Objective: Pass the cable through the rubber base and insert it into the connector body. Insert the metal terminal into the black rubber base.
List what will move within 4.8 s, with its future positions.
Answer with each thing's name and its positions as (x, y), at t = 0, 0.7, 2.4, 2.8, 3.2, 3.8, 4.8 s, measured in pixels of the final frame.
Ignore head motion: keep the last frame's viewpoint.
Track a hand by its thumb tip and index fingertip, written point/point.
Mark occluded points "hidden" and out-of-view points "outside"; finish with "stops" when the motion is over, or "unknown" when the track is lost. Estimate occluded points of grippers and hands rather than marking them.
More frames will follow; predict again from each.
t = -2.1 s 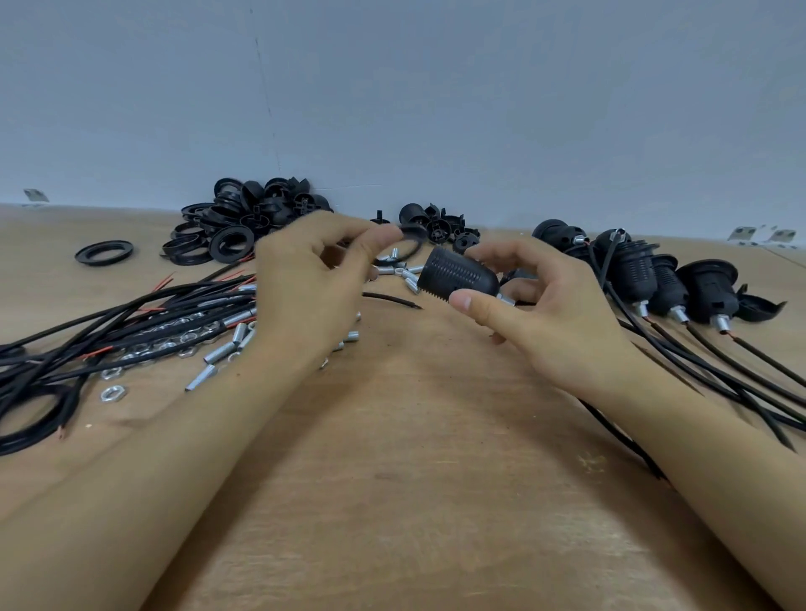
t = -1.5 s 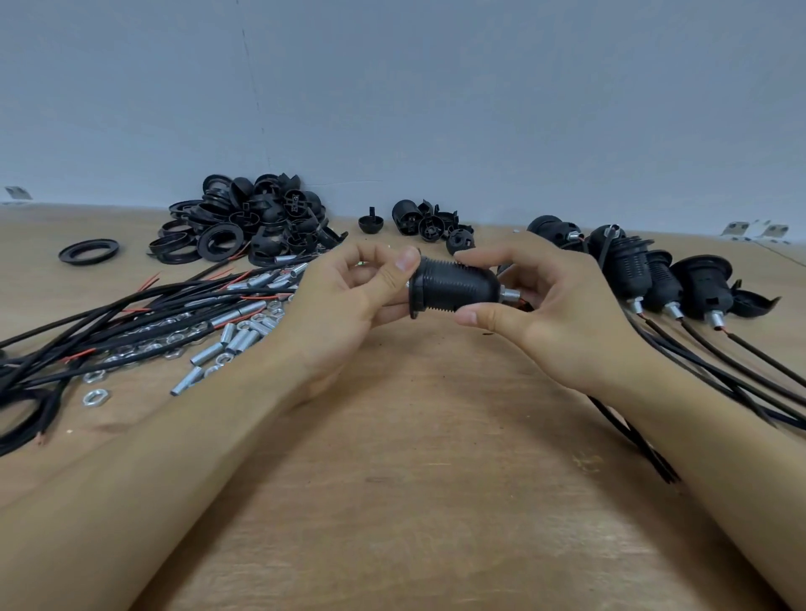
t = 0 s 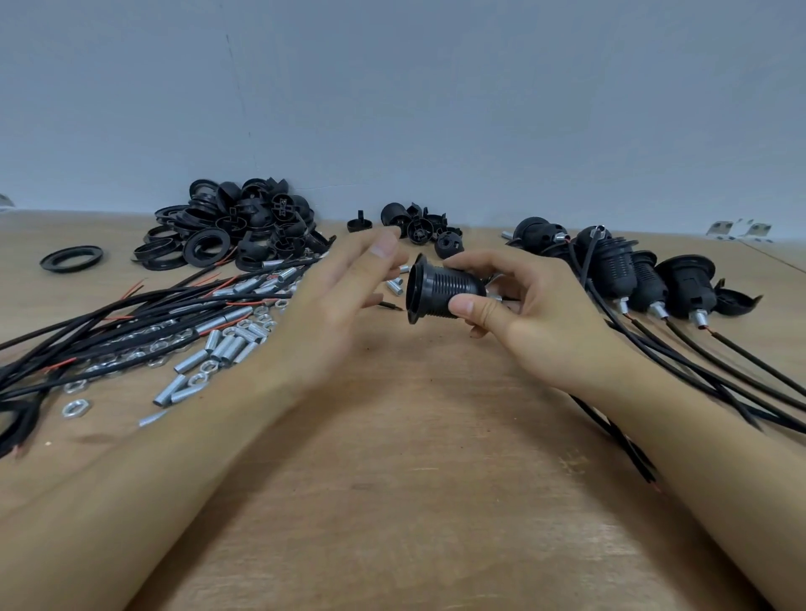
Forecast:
black threaded lamp socket with cable: (446, 291) (581, 175) (537, 236) stops
black plastic socket ring: (416, 289) (565, 160) (534, 224) stops
black cable with red and black wire ends: (388, 305) (388, 305) (562, 290) (517, 238) (582, 239) (590, 287) (300, 188)
left hand: (386, 242)/(419, 238) (412, 283)/(408, 245) (460, 291)/(474, 263) (394, 254)/(400, 250) (415, 284)/(415, 289) (314, 264)/(324, 260) (322, 293)/(324, 293)
right hand: (448, 299)/(442, 266) (571, 193)/(593, 162) (468, 261)/(445, 249) (542, 211)/(498, 225) (612, 202)/(633, 190) (566, 236)/(570, 182) (339, 169)/(339, 166)

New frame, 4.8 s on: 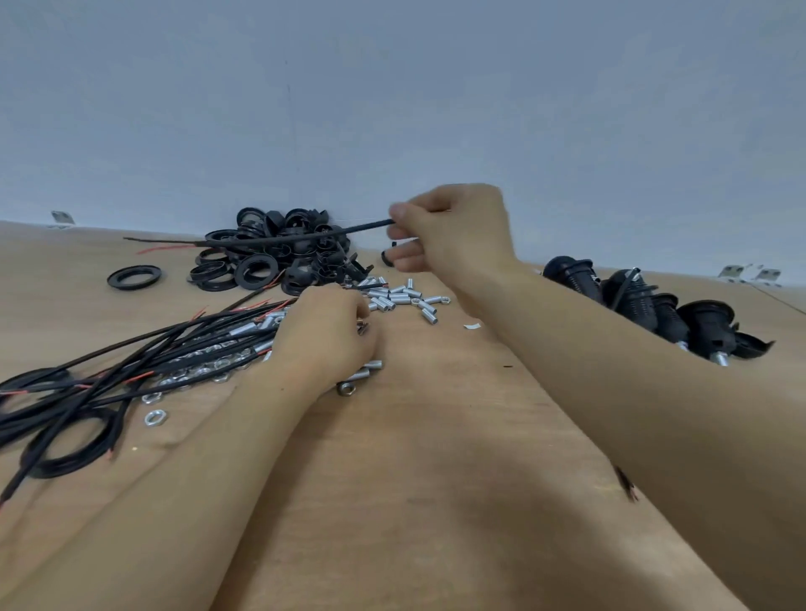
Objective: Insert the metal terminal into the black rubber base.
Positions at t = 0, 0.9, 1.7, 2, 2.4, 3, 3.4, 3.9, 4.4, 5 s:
threaded metal tube: hidden (456, 320) (472, 322) (470, 324) (467, 329) (463, 331) (466, 334) (470, 326) (464, 326) (471, 320)
left hand: (366, 320)/(367, 319) (366, 319)/(368, 327) (432, 324)/(438, 316) (455, 321)/(457, 310) (454, 327)/(463, 320) (450, 329)/(458, 321) (453, 332)/(462, 327) (464, 328)/(468, 325) (441, 334)/(454, 296) (413, 332)/(437, 270)
right hand: (397, 215)/(396, 212) (465, 321)/(454, 314) (471, 329)/(469, 323) (471, 330)/(454, 313) (475, 328)/(463, 318) (464, 341)/(460, 327) (466, 342)/(458, 327) (469, 335)/(463, 337) (474, 326)/(469, 330) (479, 320)/(474, 327)

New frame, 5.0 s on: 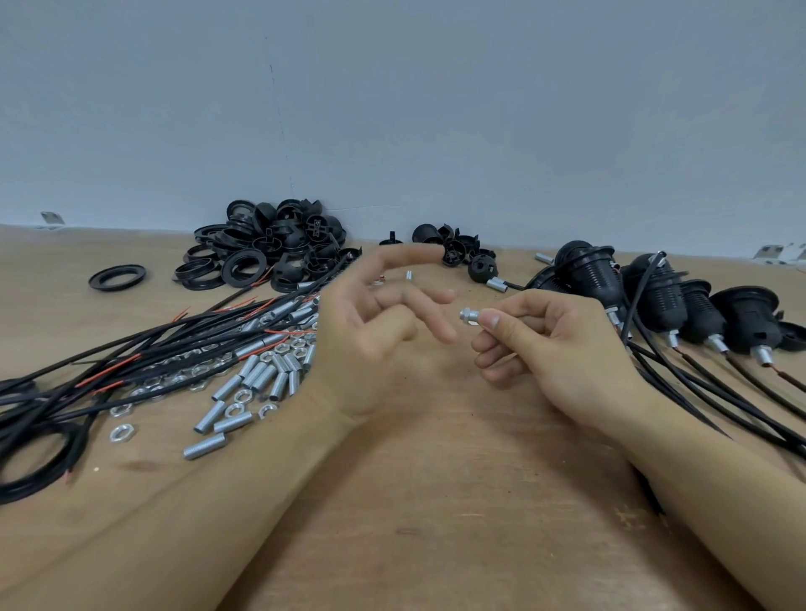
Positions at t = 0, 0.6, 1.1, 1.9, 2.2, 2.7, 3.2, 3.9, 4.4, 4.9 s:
threaded metal tube: (472, 316) (476, 309) (476, 316) (477, 312) (498, 287) (471, 317) (467, 321) (476, 331) stops
metal hex nut: (467, 316) (475, 309) (476, 316) (478, 312) (500, 287) (474, 317) (470, 321) (475, 331) stops
black domed base cap: (482, 267) (482, 267) (482, 267) (486, 264) (473, 251) (451, 314) (446, 324) (457, 330) stops
left hand: (405, 332)/(432, 260) (408, 324)/(435, 253) (344, 291)/(349, 271) (482, 270)/(490, 250) (501, 266)/(477, 255) (442, 301)/(452, 305) (440, 291)/(462, 326) (454, 339)/(461, 310) (461, 337)/(463, 308) (461, 338)/(462, 309)
right hand: (482, 315)/(476, 323) (487, 309)/(481, 320) (485, 317)/(480, 324) (486, 313)/(484, 325) (508, 289)/(504, 293) (481, 318)/(477, 311) (476, 327)/(470, 316) (483, 314)/(484, 356) (483, 313)/(484, 342) (483, 304)/(480, 347)

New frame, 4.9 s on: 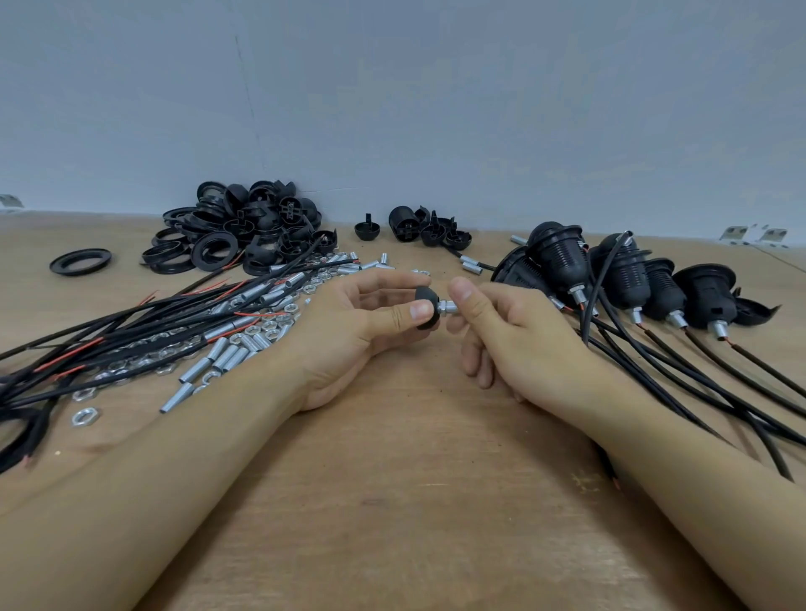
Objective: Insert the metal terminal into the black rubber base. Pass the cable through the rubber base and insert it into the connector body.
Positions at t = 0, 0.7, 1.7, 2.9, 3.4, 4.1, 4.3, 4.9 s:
black cable with red and black wire ends: hidden hidden hidden hidden (276, 274) (323, 233) (330, 236) (331, 232)
threaded metal tube: (448, 306) hidden (451, 300) (473, 283) (473, 287) (526, 246) hidden hidden
metal hex nut: (443, 306) hidden (445, 301) (469, 283) (468, 288) hidden hidden hidden
black domed base cap: (427, 307) (428, 311) (432, 302) (452, 283) (453, 289) (498, 250) stops
left hand: (427, 315)/(431, 288) (427, 318)/(431, 292) (437, 312)/(433, 281) (372, 265)/(358, 253) (259, 269)/(264, 257) (318, 227)/(346, 229) (321, 235)/(355, 234) (312, 229)/(344, 228)
right hand: (448, 282)/(448, 325) (444, 292)/(449, 318) (457, 272)/(456, 320) (473, 261)/(476, 317) (474, 264)/(470, 315) (520, 245)/(506, 283) (516, 247)/(504, 288) (518, 246)/(509, 292)

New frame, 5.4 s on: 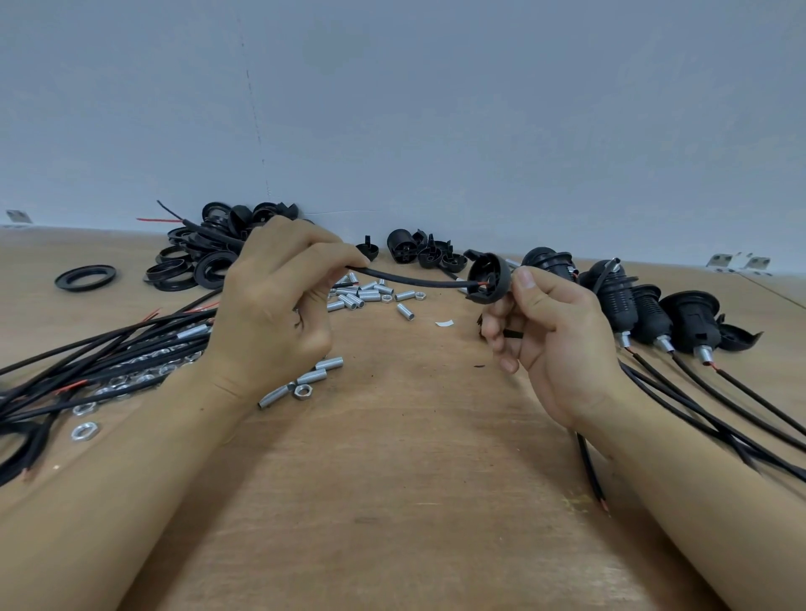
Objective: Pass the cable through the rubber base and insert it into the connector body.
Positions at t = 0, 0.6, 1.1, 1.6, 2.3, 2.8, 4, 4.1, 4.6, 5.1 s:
black cable with red and black wire ends: (340, 263) (384, 295) (428, 261) (434, 288) (498, 337) (498, 323) (518, 305) (501, 313) (491, 326) (504, 337)
threaded metal tube: hidden (449, 314) (535, 259) (519, 290) hidden hidden hidden hidden hidden hidden
metal hex nut: hidden (445, 313) (528, 258) (514, 290) hidden hidden hidden hidden hidden hidden
black domed base cap: (489, 278) (427, 307) (510, 257) (496, 290) (493, 332) (491, 367) (506, 353) (495, 370) (490, 380) hidden
black cylindrical connector body: (402, 246) (402, 246) (402, 246) (402, 246) (402, 246) (402, 246) (420, 315) (417, 336) (420, 335) (395, 344)
left hand: (320, 261)/(352, 261) (363, 285)/(387, 274) (335, 258)/(343, 260) (360, 270)/(372, 284) (408, 320)/(417, 311) (398, 318)/(401, 323) (418, 291)/(418, 289) (407, 321)/(416, 309) (440, 362)/(440, 302) (436, 356)/(420, 334)
right hand: (508, 268)/(503, 315) (449, 320)/(438, 309) (545, 264)/(528, 251) (543, 310)/(509, 285) (462, 334)/(441, 333) (458, 309)/(454, 324) (481, 275)/(478, 291) (461, 291)/(462, 310) (452, 309)/(450, 324) (439, 322)/(444, 336)

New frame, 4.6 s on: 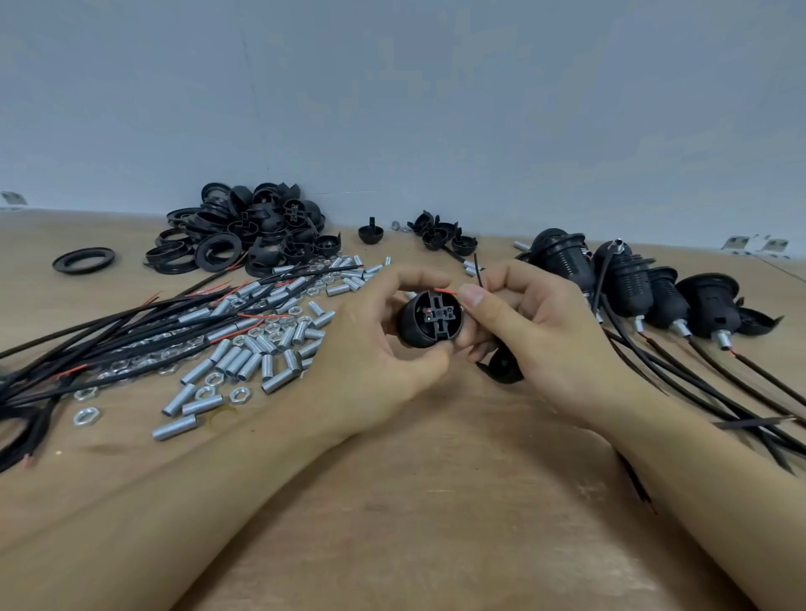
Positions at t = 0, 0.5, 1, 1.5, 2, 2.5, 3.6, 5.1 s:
black cable with red and black wire ends: (504, 309) (520, 320) (507, 334) (504, 339) (493, 345) (507, 332) (502, 344) (480, 351)
black domed base cap: (502, 365) hidden hidden hidden hidden (482, 372) hidden hidden
black cylindrical connector body: (429, 319) (404, 328) (410, 337) (413, 339) stops
left hand: (451, 346)/(450, 284) (446, 340)/(429, 317) (445, 349)/(436, 329) (444, 352)/(436, 333) (446, 354)/(441, 334) (442, 356)/(445, 330) (452, 360)/(449, 343) (429, 368)/(437, 347)
right hand: (463, 291)/(461, 307) (451, 305)/(456, 319) (436, 322)/(439, 328) (435, 328)/(428, 330) (432, 336)/(437, 344) (456, 301)/(428, 304) (453, 329)/(438, 334) (426, 337)/(417, 343)

